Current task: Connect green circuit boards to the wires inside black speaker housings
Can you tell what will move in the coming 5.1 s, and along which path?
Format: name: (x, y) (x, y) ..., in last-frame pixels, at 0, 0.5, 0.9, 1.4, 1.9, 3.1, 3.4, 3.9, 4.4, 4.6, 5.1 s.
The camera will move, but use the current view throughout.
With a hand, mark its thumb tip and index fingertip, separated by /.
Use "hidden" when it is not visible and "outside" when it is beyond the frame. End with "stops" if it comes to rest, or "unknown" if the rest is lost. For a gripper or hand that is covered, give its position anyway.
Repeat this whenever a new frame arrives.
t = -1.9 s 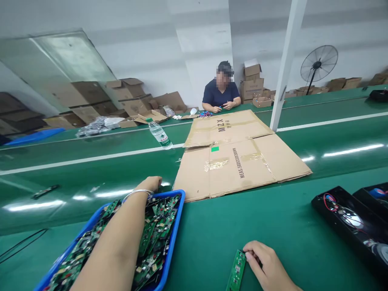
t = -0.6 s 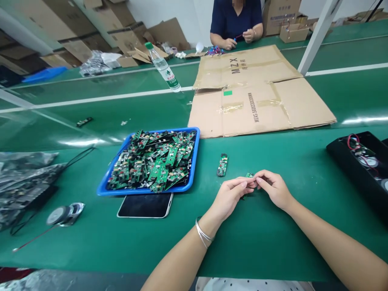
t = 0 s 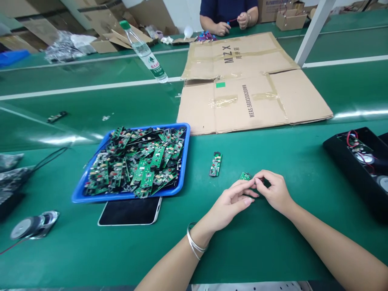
left hand: (253, 202)/(259, 183) (261, 212)/(262, 180) (255, 202)/(259, 181) (236, 184)/(252, 175) (234, 183)/(250, 175) (261, 219)/(268, 199) (234, 187)/(251, 182) (223, 175)/(242, 175) (223, 175)/(242, 175) (223, 175)/(242, 175) (226, 178)/(241, 176)
right hand: (256, 180)/(254, 186) (257, 179)/(255, 184) (256, 179)/(254, 184) (257, 174)/(255, 176) (257, 176)/(252, 178) stops

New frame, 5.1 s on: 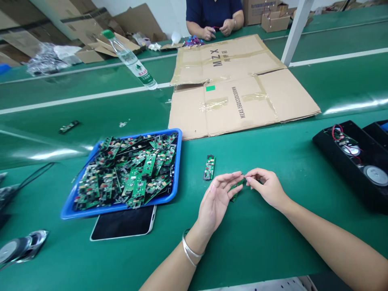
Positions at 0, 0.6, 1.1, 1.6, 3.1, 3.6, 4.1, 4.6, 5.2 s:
long green circuit board: (237, 180) (237, 180) (237, 180) (237, 180) (237, 180) (237, 180) (237, 180) (192, 175) (191, 175)
green circuit board with components: (209, 167) (209, 167) (209, 167) (209, 167) (209, 167) (209, 167) (209, 167) (187, 168) (185, 168)
left hand: (216, 181)/(232, 178) (236, 188)/(235, 184) (228, 190)/(226, 189) (226, 187)/(227, 186) (227, 184)/(227, 184) (231, 187)/(228, 190) (254, 214)/(247, 216) (225, 179)/(225, 184) (233, 186)/(235, 193)
right hand: (247, 178)/(245, 179) (252, 179)/(243, 177) (246, 205)/(239, 185) (243, 205)/(237, 183) (253, 179)/(253, 167) (251, 178)/(252, 167) (252, 176)/(254, 168) (252, 175)/(252, 169) (261, 161)/(245, 167)

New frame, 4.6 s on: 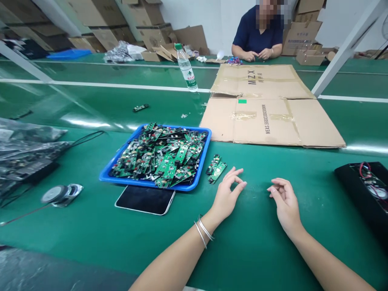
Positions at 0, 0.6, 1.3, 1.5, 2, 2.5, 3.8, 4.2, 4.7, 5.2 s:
left hand: (246, 183)/(245, 189) (256, 192)/(255, 199) (219, 180)/(218, 197) (227, 176)/(226, 186) (224, 169)/(240, 174) (236, 181)/(256, 180) (259, 203)/(270, 190) (259, 202)/(266, 188) (260, 201)/(263, 189) (260, 202)/(262, 190)
right hand: (272, 187)/(272, 182) (284, 176)/(268, 178) (284, 179)/(268, 180) (287, 178)/(267, 179) (287, 179)/(267, 182) (282, 180)/(266, 180) (269, 190)/(264, 184) (267, 194)/(262, 186) (264, 200)/(259, 190) (262, 201)/(260, 191)

